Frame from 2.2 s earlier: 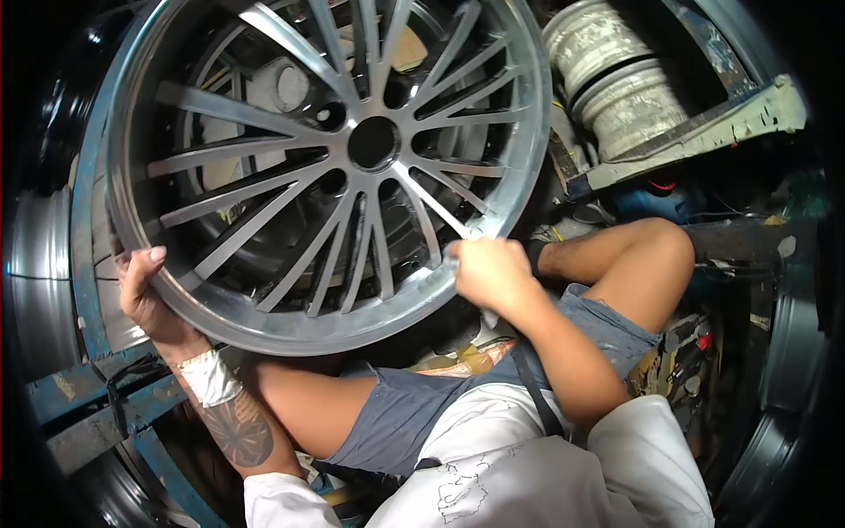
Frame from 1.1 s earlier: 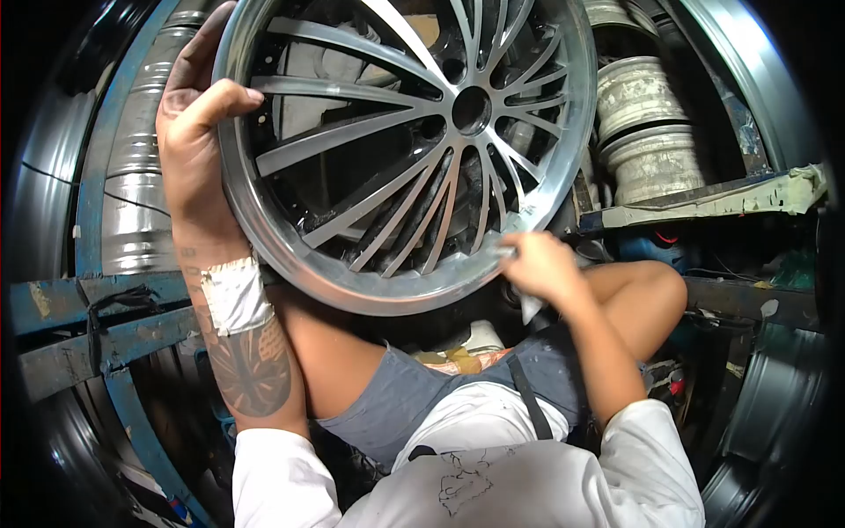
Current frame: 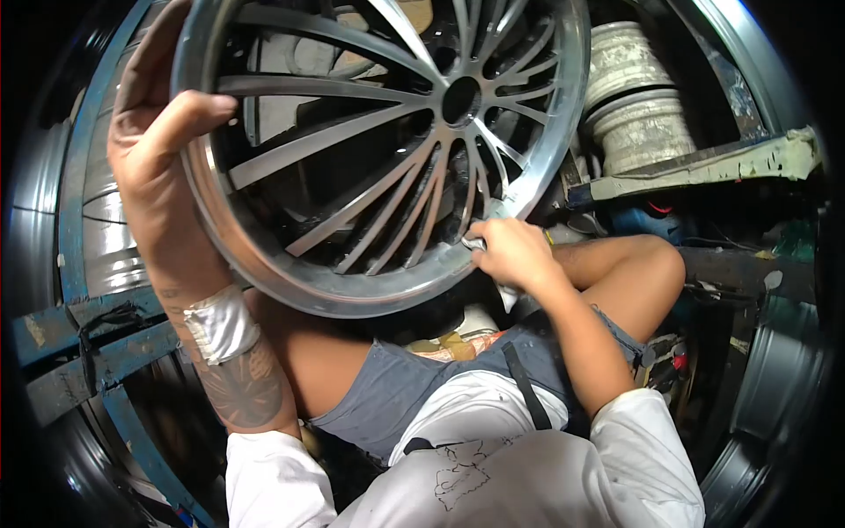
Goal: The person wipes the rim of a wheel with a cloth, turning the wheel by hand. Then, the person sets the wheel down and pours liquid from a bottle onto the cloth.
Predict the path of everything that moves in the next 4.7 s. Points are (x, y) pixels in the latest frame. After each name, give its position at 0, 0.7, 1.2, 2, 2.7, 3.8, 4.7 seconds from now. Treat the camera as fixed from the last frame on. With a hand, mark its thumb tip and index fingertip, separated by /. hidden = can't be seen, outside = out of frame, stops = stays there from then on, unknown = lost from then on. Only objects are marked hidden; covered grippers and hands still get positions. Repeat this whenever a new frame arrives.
silver multi-spoke alloy wheel: (438, 108) (407, 118) (430, 113) (429, 99) (409, 109) (414, 116) (403, 106)
stained white polishing cloth: (488, 257) (467, 250) (474, 249) (490, 257) (483, 250) (505, 256) (482, 255)
left hand: (207, 89)/(197, 20) (170, 135)/(155, 76) (175, 125)/(163, 47) (191, 84)/(190, 61) (180, 94)/(178, 49) (203, 89)/(181, 28) (179, 98)/(181, 58)
right hand: (485, 255)/(479, 241) (471, 264)/(464, 258) (474, 252)/(472, 242) (487, 244)/(483, 235) (482, 255)/(480, 237) (489, 239)/(486, 222) (481, 257)/(476, 236)

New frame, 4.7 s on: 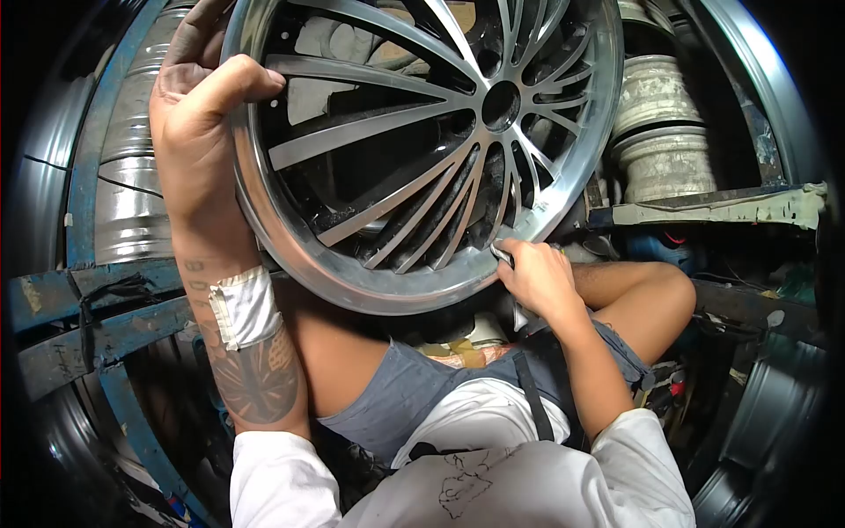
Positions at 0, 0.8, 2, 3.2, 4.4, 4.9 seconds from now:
stained white polishing cloth: (510, 267) (512, 252) (512, 245) (506, 251) (494, 252) (498, 261)
left hand: (239, 58)/(243, 17) (231, 64)/(247, 41) (244, 79)/(241, 13) (213, 103)/(229, 96) (221, 75)/(245, 53) (250, 59)/outside
right hand: (508, 268)/(505, 248) (514, 259)/(509, 244) (520, 254)/(512, 242) (510, 265)/(500, 253) (502, 275)/(493, 264) (508, 271)/(506, 258)

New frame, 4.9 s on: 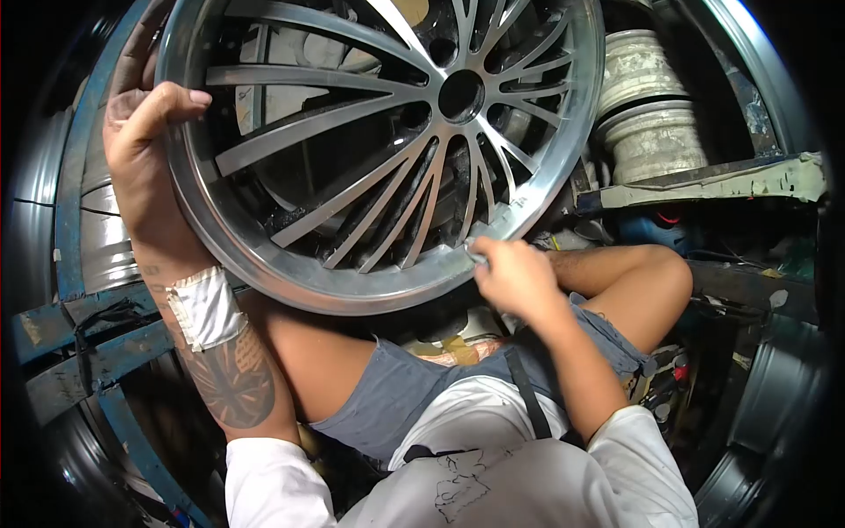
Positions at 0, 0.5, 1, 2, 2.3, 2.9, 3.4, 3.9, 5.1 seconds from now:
silver multi-spoke alloy wheel: (438, 106) (423, 108) (431, 112) (442, 108) (434, 114) (352, 139) (398, 120) (438, 110) (418, 122)
stained white polishing cloth: (478, 256) (496, 260) (504, 250) (488, 256) (493, 255) (507, 279) (490, 255) (495, 242) (495, 238)
left hand: (186, 89)/(168, 24) (182, 91)/(200, 77) (177, 74)/(204, 55) (185, 109)/(192, 91) (136, 142)/(155, 133) (121, 205)/(119, 221) (128, 179)/(125, 194) (161, 123)/(160, 61) (152, 127)/(164, 91)
right hand: (489, 266)/(487, 253) (490, 255)/(486, 243) (498, 250)/(491, 234) (491, 261)/(482, 242) (494, 259)/(488, 238) (515, 301)/(505, 275) (493, 265)/(490, 254) (494, 254)/(491, 237) (493, 251)/(494, 235)

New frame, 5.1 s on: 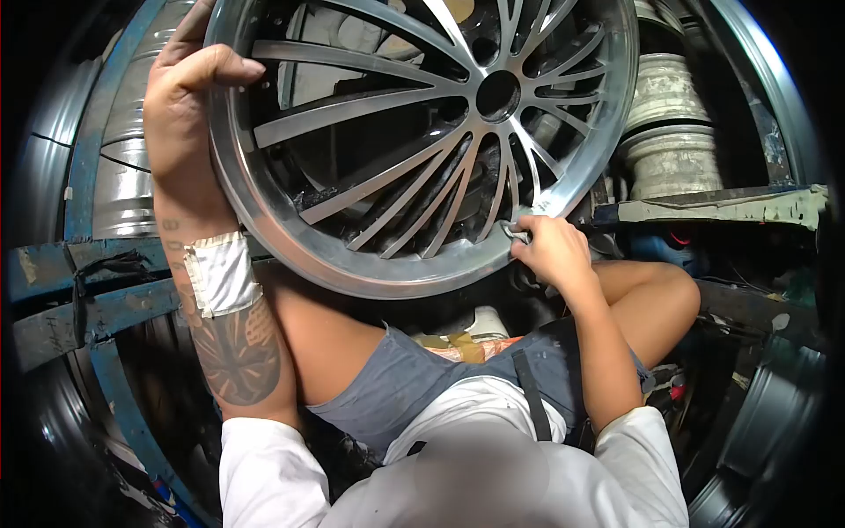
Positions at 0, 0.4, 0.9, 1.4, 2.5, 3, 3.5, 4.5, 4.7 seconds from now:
silver multi-spoke alloy wheel: (475, 104) (455, 93) (458, 89) (475, 92) (440, 112) (378, 120) (471, 92) (469, 79) (475, 73)
stained white polishing cloth: (518, 236) (504, 248) (510, 239) (518, 236) (514, 244) (649, 229) (642, 129) (630, 99) (629, 96)
left hand: (205, 64)/(223, 32) (219, 58)/(247, 38) (227, 48)/(260, 43) (216, 52)/(259, 52) (166, 127)/(167, 123) (145, 148)/(169, 103) (197, 2)/outside (193, 4)/(191, 18) (206, 1)/(208, 17)
right hand: (514, 249)/(517, 234) (500, 258)/(506, 242) (506, 243)/(512, 230) (515, 245)/(518, 229) (518, 261)/(514, 244) (663, 206)/(673, 193) (660, 99)/(666, 94) (646, 64)/(653, 67) (655, 67)/(667, 73)

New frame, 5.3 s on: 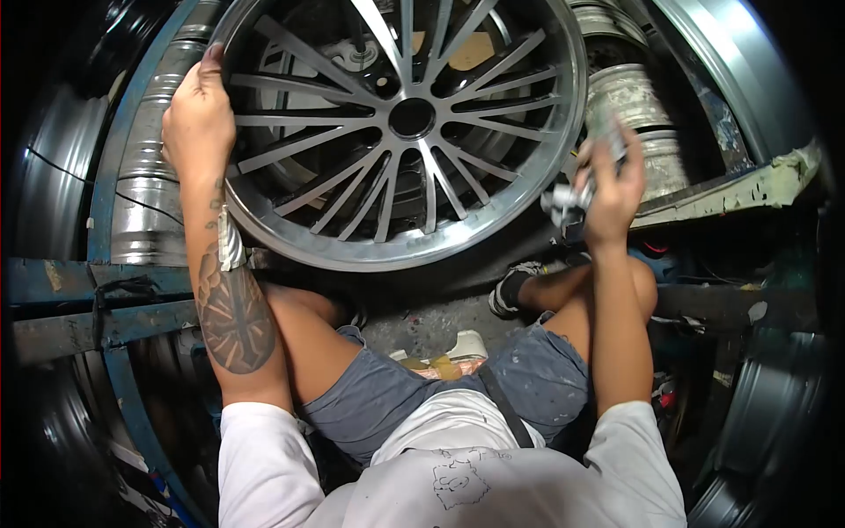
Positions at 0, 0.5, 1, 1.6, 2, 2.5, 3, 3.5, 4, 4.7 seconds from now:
silver multi-spoke alloy wheel: (409, 119) (410, 116) (407, 115) (401, 109) (389, 108) (406, 115) (412, 135) (421, 133) (422, 116) (422, 116)
stained white polishing cloth: (586, 172) (473, 223) (481, 210) (463, 215) (470, 213) (581, 152) (511, 129) (466, 120) (552, 96) (564, 88)
left hand: (215, 46)/(212, 60) (224, 44)/(210, 64) (216, 54)/(216, 65) (213, 59)/(220, 72) (212, 51)/(219, 81) (227, 54)/(216, 66) (232, 40)/(223, 50) (261, 32)/(237, 80) (522, 122)/(509, 66) (543, 157)/(531, 126)
right hand: (590, 139)/(597, 113) (475, 233)/(473, 218) (480, 219)/(479, 206) (466, 225)/(465, 211) (471, 223)/(469, 205) (580, 122)/(569, 99) (525, 106)/(495, 64) (497, 95)/(452, 47) (595, 82)/(565, 31) (569, 62)/(560, 47)

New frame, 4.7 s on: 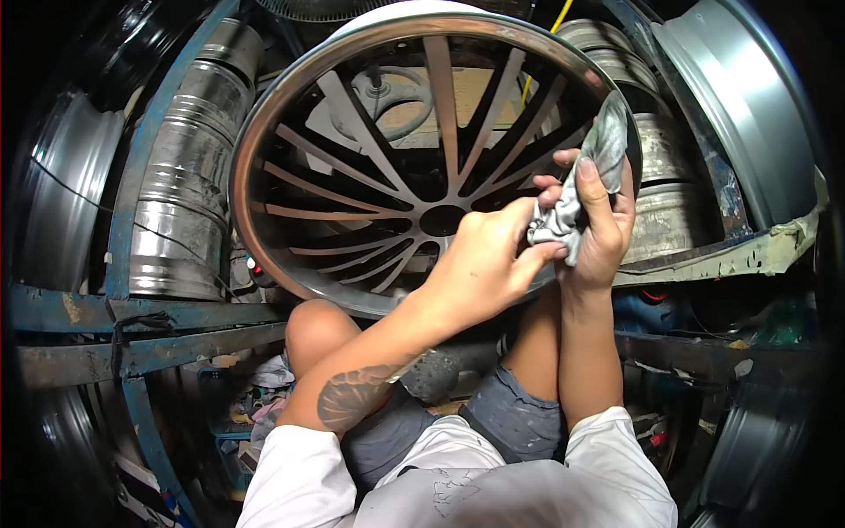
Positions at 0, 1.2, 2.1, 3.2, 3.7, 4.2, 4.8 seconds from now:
silver multi-spoke alloy wheel: (440, 198) (445, 200) (432, 176) (430, 171) (427, 170) (427, 172) (410, 182)
stained white polishing cloth: (581, 185) (569, 212) (496, 276) (493, 268) (486, 272) (491, 272) (477, 282)
left hand: (554, 247)/(546, 215) (318, 59)/(300, 56) (280, 53)/(265, 72) (271, 63)/(245, 82) (272, 69)/(250, 112) (263, 77)/(247, 89) (248, 91)/(258, 103)
right hand: (590, 162)/(582, 139) (582, 199)/(538, 136) (500, 287)/(493, 268) (492, 273)/(490, 261) (491, 278)/(484, 263) (490, 269)/(486, 263) (481, 292)/(479, 275)

